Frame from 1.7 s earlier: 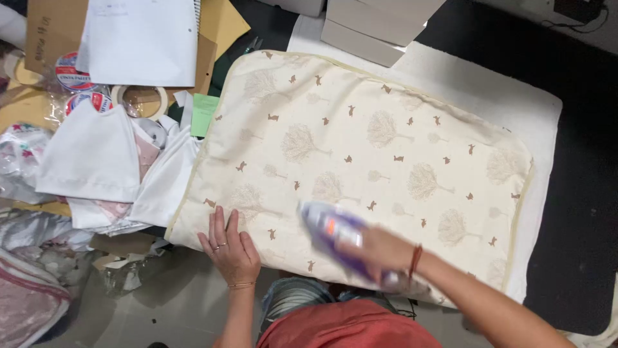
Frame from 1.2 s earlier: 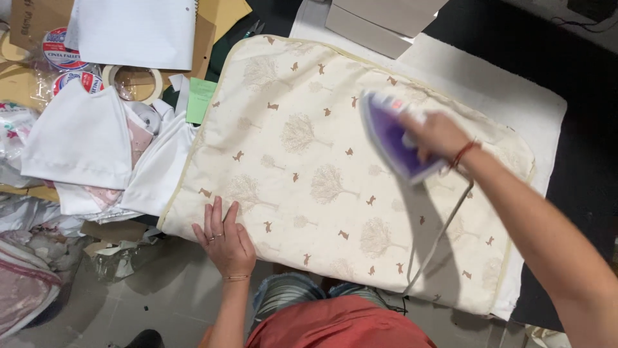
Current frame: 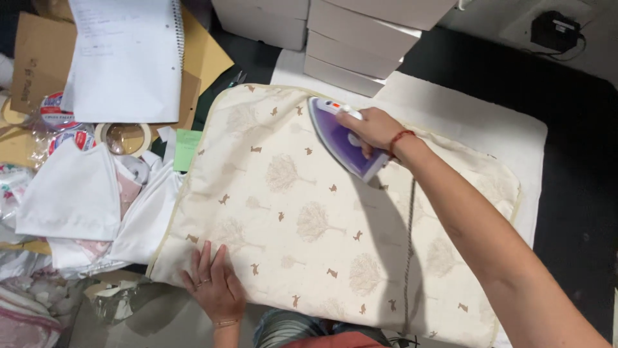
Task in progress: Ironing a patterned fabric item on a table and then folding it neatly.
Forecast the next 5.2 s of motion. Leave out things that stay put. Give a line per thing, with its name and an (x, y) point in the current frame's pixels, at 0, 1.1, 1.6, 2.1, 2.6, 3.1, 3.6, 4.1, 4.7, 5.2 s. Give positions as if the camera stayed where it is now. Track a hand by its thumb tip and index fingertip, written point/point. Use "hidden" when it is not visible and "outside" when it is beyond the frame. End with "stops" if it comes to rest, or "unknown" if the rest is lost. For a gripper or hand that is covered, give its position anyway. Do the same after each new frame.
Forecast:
purple and white iron: (348, 137) (343, 135) (431, 173) (368, 179) (359, 251) (486, 242) (471, 328) (593, 304) (583, 310) (583, 310)
left hand: (223, 269)/(224, 249) (283, 87)/(280, 88) (279, 88)/(275, 87) (281, 91)/(274, 87) (284, 92)/(273, 85) (317, 239)/(315, 212) unknown
right hand: (338, 117)/(356, 139) (332, 117)/(357, 139) (427, 149)/(441, 178) (357, 156)/(371, 188) (344, 251)/(347, 246) (495, 224)/(504, 259) (493, 337)/(489, 321) (566, 318)/(602, 326) outside/(477, 347) outside

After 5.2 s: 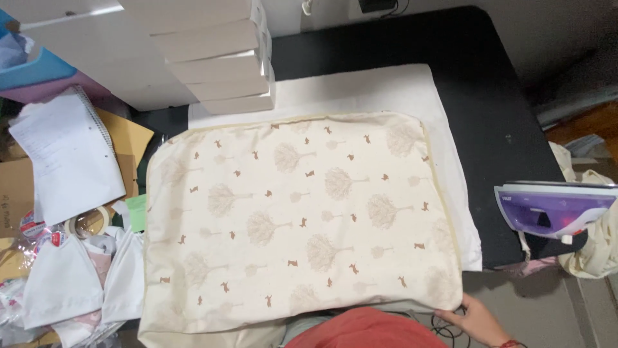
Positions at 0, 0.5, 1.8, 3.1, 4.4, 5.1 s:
purple and white iron: (552, 209) (552, 209) (552, 209) (370, 175) (411, 250) (312, 238)
cream blanket with tree pattern: (299, 222) (299, 234) (295, 175) (287, 175) (285, 173) (289, 169)
right hand: (437, 312)/(441, 296) (456, 309)/(448, 276) (434, 211)/(446, 211) (352, 165)/(368, 160) (396, 256)/(405, 239) (266, 237)/(272, 224)

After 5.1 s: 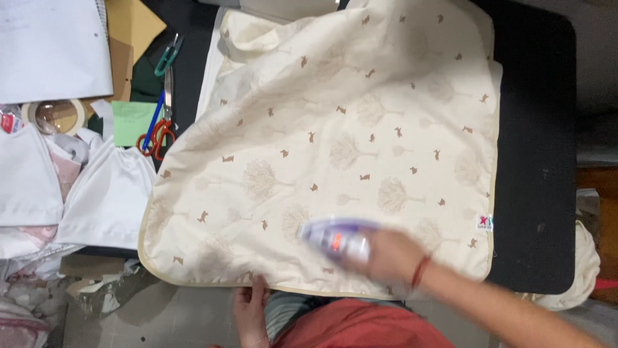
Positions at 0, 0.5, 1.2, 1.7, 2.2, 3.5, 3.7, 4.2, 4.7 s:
purple and white iron: (348, 245) (414, 138) (340, 203) (399, 236) (479, 177) (415, 217) (370, 249) (249, 240) (379, 251)
cream blanket with tree pattern: (333, 155) (332, 155) (323, 156) (318, 150) (313, 146) (337, 170) (332, 172) (333, 173) (330, 167)
left hand: (256, 278)/(255, 276) (249, 283)/(253, 291) (244, 279)/(246, 282) unknown
right hand: (331, 256)/(328, 232) (410, 122)/(421, 132) (325, 194)/(326, 202) (392, 237)/(397, 222) (490, 160)/(482, 174) (435, 200)/(429, 214) (385, 234)/(381, 250) (236, 247)/(256, 244) (404, 237)/(389, 259)

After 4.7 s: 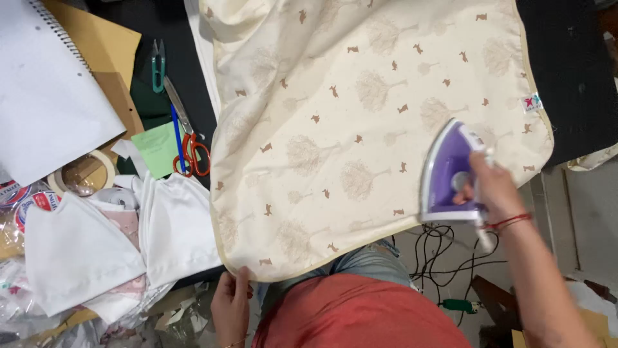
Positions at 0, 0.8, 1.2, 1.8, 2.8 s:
purple and white iron: (454, 174) (391, 150) (387, 143) (306, 139) (311, 177)
right hand: (473, 152)/(465, 178) (391, 127)/(395, 143) (393, 119)/(388, 147) (298, 116)/(304, 134) (301, 166)/(314, 177)

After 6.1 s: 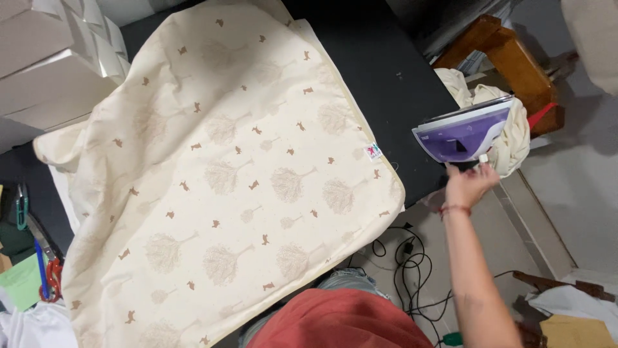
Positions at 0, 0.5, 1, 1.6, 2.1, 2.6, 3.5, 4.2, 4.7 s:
purple and white iron: (464, 132) (477, 145) (477, 145) (477, 145) (477, 145) (477, 145) (397, 212) (320, 264) (324, 293)
cream blanket with tree pattern: hidden hidden (239, 192) (213, 124) (314, 141) (326, 155) (317, 146) (301, 169) (302, 170)
right hand: (443, 161)/(476, 157) (440, 186)/(455, 182) (399, 208)/(403, 208) (428, 31)/(431, 27) unknown

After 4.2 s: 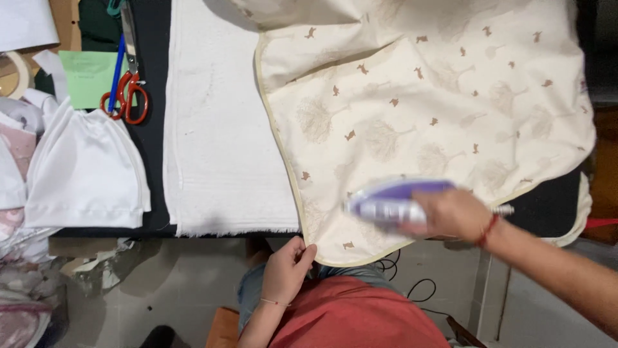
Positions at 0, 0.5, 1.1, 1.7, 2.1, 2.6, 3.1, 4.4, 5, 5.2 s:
purple and white iron: (401, 206) (375, 235) (411, 183) (317, 127) (416, 198) (305, 111) (334, 142) (331, 56) (472, 77) (441, 64)
cream blanket with tree pattern: (420, 106) (423, 107) (425, 99) (421, 96) (426, 91) (423, 94) (427, 84) (429, 87) (424, 85) (421, 85)
left hand: (314, 245)/(302, 265) (297, 241)/(298, 258) (275, 113)/(261, 107) (264, 49)/(254, 53) (251, 44)/(239, 45) (235, 26)/(230, 3) (220, 13)/outside (216, 6)/outside stops
right hand: (389, 227)/(380, 197) (374, 254)/(385, 246) (417, 164)/(413, 176) (299, 105)/(312, 133) (409, 192)/(423, 195) (280, 90)/(299, 113) (307, 137)/(327, 152) (312, 15)/(317, 43) (487, 36)/(482, 69) (438, 26)/(434, 52)

